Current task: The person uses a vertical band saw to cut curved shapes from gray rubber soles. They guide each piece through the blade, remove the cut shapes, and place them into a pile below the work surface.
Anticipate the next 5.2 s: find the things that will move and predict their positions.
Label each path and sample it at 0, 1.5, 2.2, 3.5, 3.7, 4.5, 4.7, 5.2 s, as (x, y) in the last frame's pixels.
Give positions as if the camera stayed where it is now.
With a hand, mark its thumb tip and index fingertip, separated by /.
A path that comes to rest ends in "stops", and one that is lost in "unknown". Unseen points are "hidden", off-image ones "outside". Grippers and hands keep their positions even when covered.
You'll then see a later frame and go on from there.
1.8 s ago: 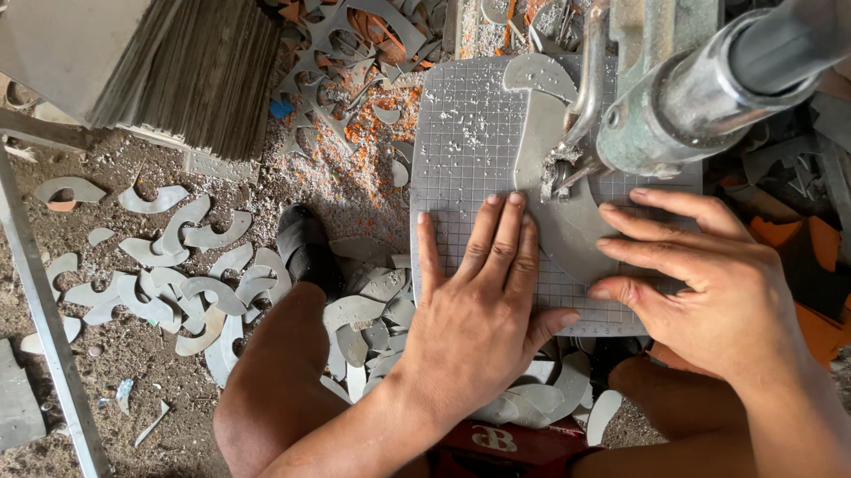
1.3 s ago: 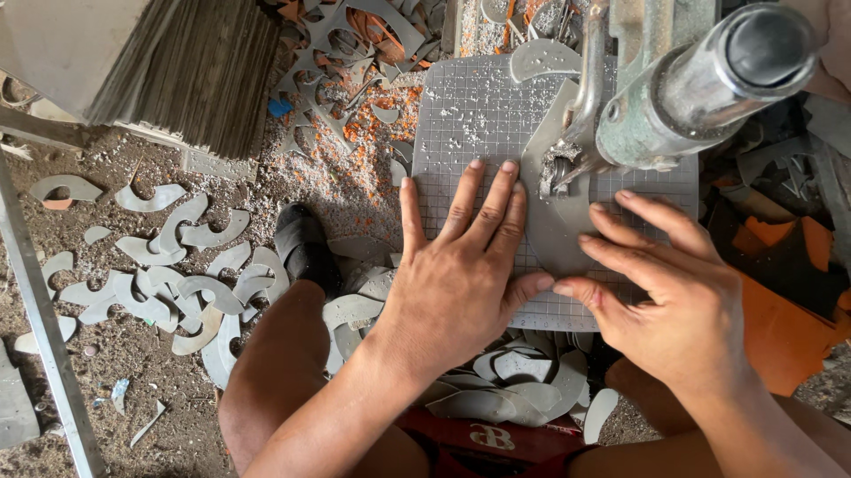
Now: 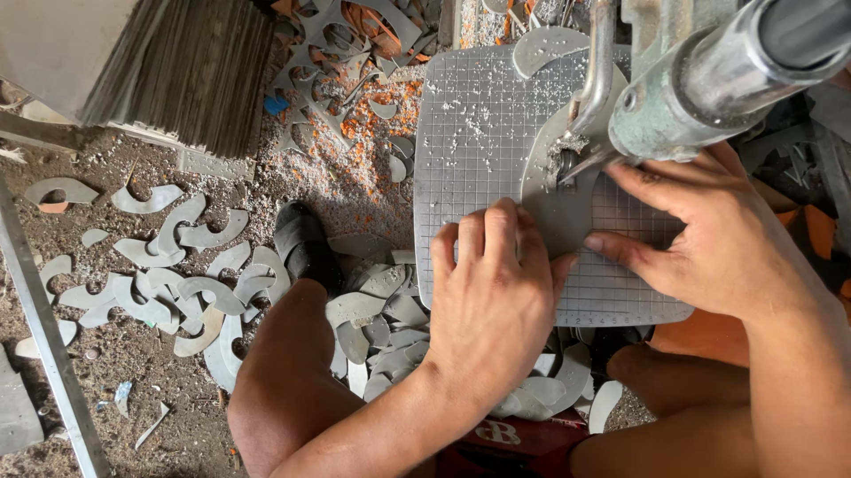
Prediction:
curved gray rubber piece: (548, 186) (532, 158) (532, 148) (295, 81) (173, 236) (202, 291) (210, 305) (229, 342)
gray rubber sole piece: hidden hidden hidden hidden hidden (547, 376) (633, 406) (551, 243)
left hand: (569, 264)/(521, 224) (523, 211)/(515, 161) (524, 189)/(516, 138) (268, 135)/(233, 87) (135, 260)/(114, 244) (209, 262)/(165, 241) (258, 262)/(230, 221) (496, 342)/(482, 289)
right hand: (592, 250)/(615, 168) (578, 214)/(620, 161) (583, 205)/(609, 163) (710, 181)/(734, 162) (649, 257)/(660, 250) (562, 357)/(577, 370) (706, 420)/(696, 406) (589, 384)/(583, 344)

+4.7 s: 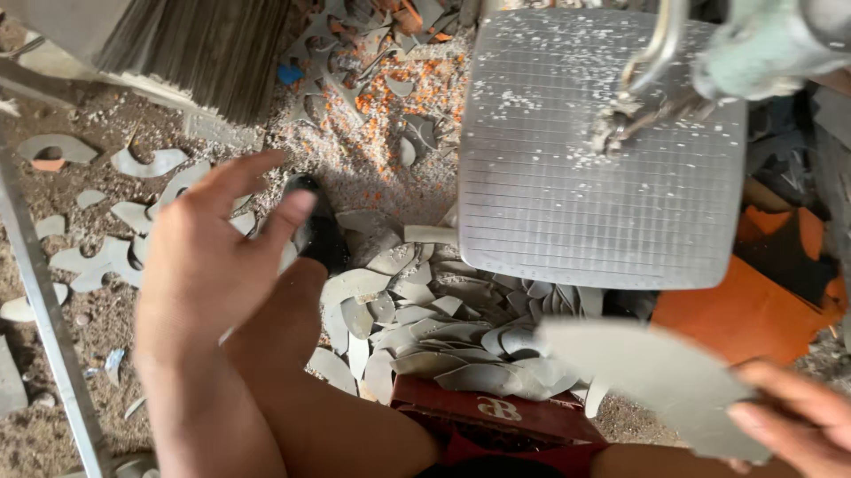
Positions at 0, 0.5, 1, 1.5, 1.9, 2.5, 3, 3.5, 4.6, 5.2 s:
curved gray rubber piece: (235, 251) (257, 289) stops
gray rubber sole piece: (652, 378) (614, 194) (588, 177) (589, 163) (591, 158) (596, 151) (605, 151) (610, 149) (607, 156) (607, 149)
left hand: (309, 199)/(279, 157) (548, 292)/(538, 238) (527, 188)/(532, 133) (543, 169)/(544, 96) (545, 177)/(541, 100) (559, 184)/(545, 105) (578, 196)/(563, 119) (602, 196)/(578, 131) (600, 304)/(541, 205) (621, 307)/(569, 214)
right hand: (726, 392)/(714, 380) (627, 344)/(621, 307) (634, 235)/(641, 206) (646, 225)/(635, 197) (655, 205)/(651, 185) (668, 180)/(709, 149) (684, 141)/(723, 89) (705, 81)/(735, 59) (650, 172)/(674, 134) (655, 134)/(657, 121)

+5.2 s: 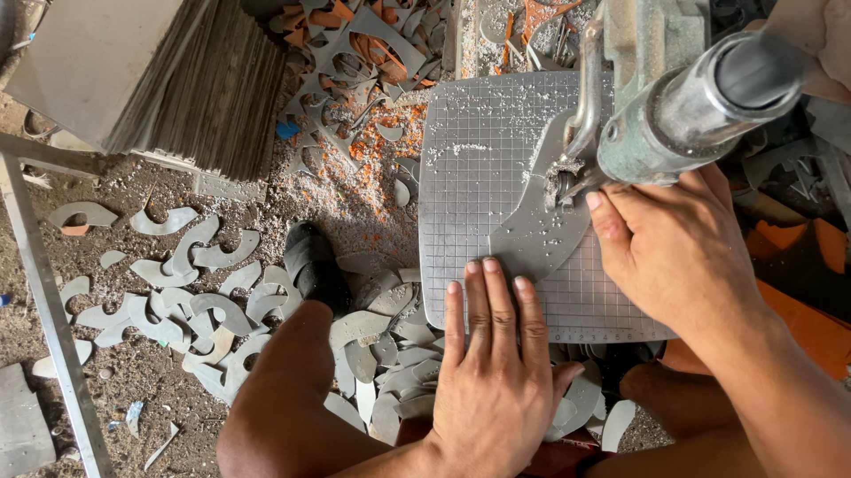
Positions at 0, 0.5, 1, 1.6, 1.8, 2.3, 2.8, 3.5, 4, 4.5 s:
gray rubber sole piece: (549, 215) (550, 204) (554, 199) (559, 193) (561, 191) (544, 183) (541, 162) (531, 150) (524, 146) (524, 147)
left hand: (578, 369)/(517, 281) (593, 364)/(545, 278) (609, 364)/(566, 276) (626, 341)/(601, 265) (622, 334)/(607, 256) (502, 210)/(512, 157) (504, 179)/(508, 123) (498, 182)/(489, 113) (498, 189)/(483, 128) (498, 190)/(480, 131)
right hand: (592, 200)/(596, 184) (601, 190)/(596, 154) (594, 152)/(612, 86) (608, 157)/(605, 112) (605, 157)/(594, 135) (558, 273)/(595, 241) (565, 265)/(597, 233) (584, 245)/(603, 214) (593, 233)/(607, 209) (599, 225)/(611, 202)

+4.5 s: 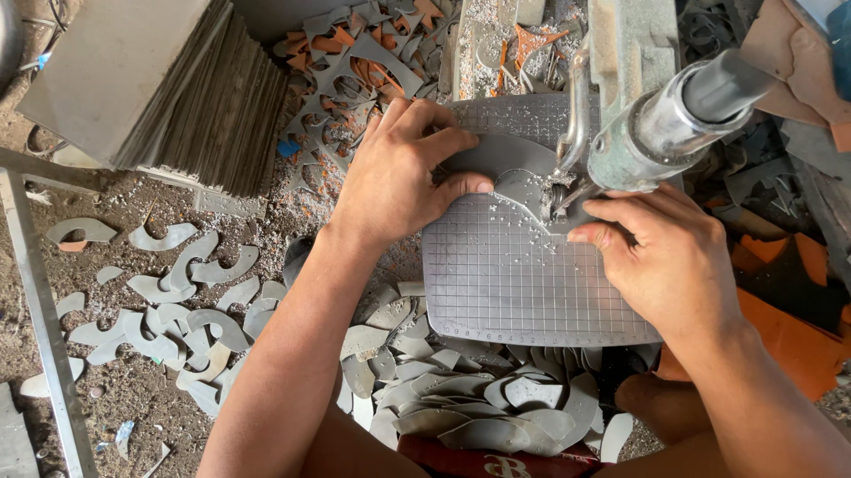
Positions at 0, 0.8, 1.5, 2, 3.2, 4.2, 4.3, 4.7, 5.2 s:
gray rubber sole piece: (512, 155) (509, 154) (507, 149) (208, 319) stops
gray rubber sole piece: hidden hidden hidden hidden hidden (542, 266) (532, 262) (527, 235) (532, 231)
left hand: (488, 196)/(472, 141) (486, 199)/(463, 142) (485, 194)/(460, 135) (392, 173)/(379, 165) (246, 253)/(226, 269) (498, 313)/(484, 270) (488, 296)/(475, 255) (485, 248)/(478, 206) (493, 245)/(484, 206)
right hand: (583, 228)/(593, 206) (583, 216)/(593, 202) (592, 205)/(583, 201) (691, 157)/(730, 135) (455, 361)/(457, 346) (602, 296)/(610, 252) (605, 307)/(594, 271) (587, 302)/(583, 271) (595, 285)/(593, 262)

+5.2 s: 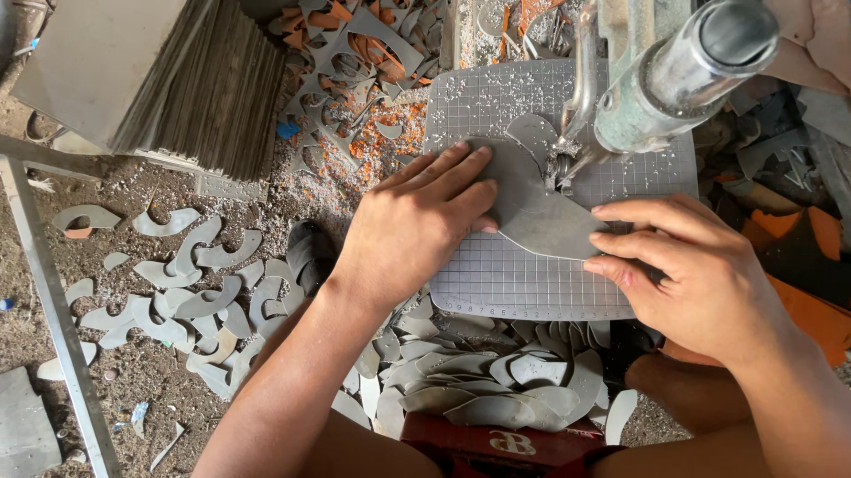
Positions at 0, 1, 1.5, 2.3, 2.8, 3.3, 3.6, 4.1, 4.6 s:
gray rubber sole piece: (535, 212) (548, 211) (548, 206) (545, 204) (544, 211) (539, 214) (540, 212) (544, 205) (546, 193)
left hand: (494, 227)/(484, 187) (509, 237)/(487, 199) (521, 237)/(485, 211) (544, 243)/(504, 233) (499, 266)/(485, 203) (481, 262)/(471, 229) (491, 267)/(477, 235) (516, 276)/(492, 256) (538, 274)/(504, 255)
right hand: (600, 267)/(598, 243) (621, 227)/(622, 210) (629, 199)/(639, 174) (626, 145)/(629, 131) (620, 178)/(631, 163) (580, 239)/(605, 208) (584, 221)/(605, 191) (591, 198)/(601, 176) (585, 184)/(595, 170)

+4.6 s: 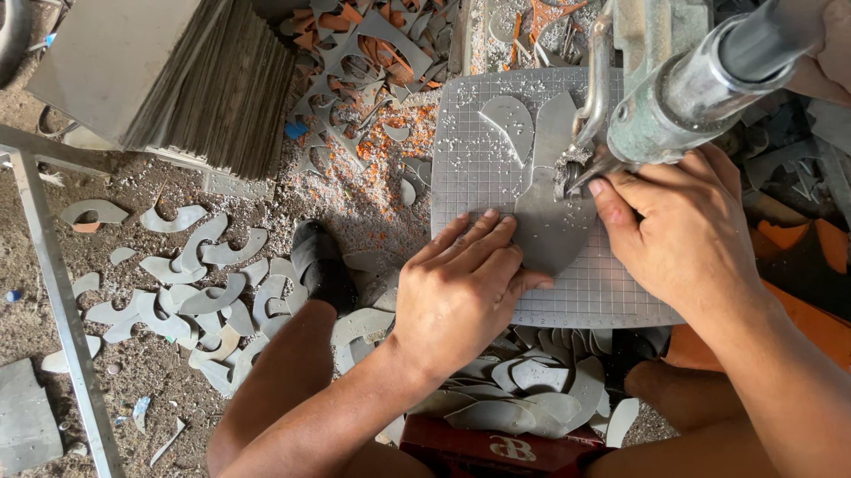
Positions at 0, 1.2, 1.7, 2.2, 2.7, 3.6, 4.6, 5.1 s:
small gray teardrop offcut: (509, 118) (486, 99) hidden hidden hidden hidden hidden hidden
gray rubber sole piece: (555, 197) (558, 187) (551, 185) (551, 176) (549, 168) (543, 158) (538, 146) (531, 141)
left hand: (545, 278)/(511, 258) (516, 164)/(480, 150) (509, 215)/(522, 177) (501, 203)/(519, 178) (502, 204)/(515, 178) (489, 206)/(499, 176) (487, 206)/(494, 171) (484, 208)/(493, 169)
right hand: (593, 189)/(604, 174) (648, 223)/(652, 200) (554, 279)/(586, 249) (574, 263)/(595, 236) (581, 252)/(600, 223) (599, 231)/(612, 216) (605, 207)/(630, 207) (607, 198)/(634, 194)

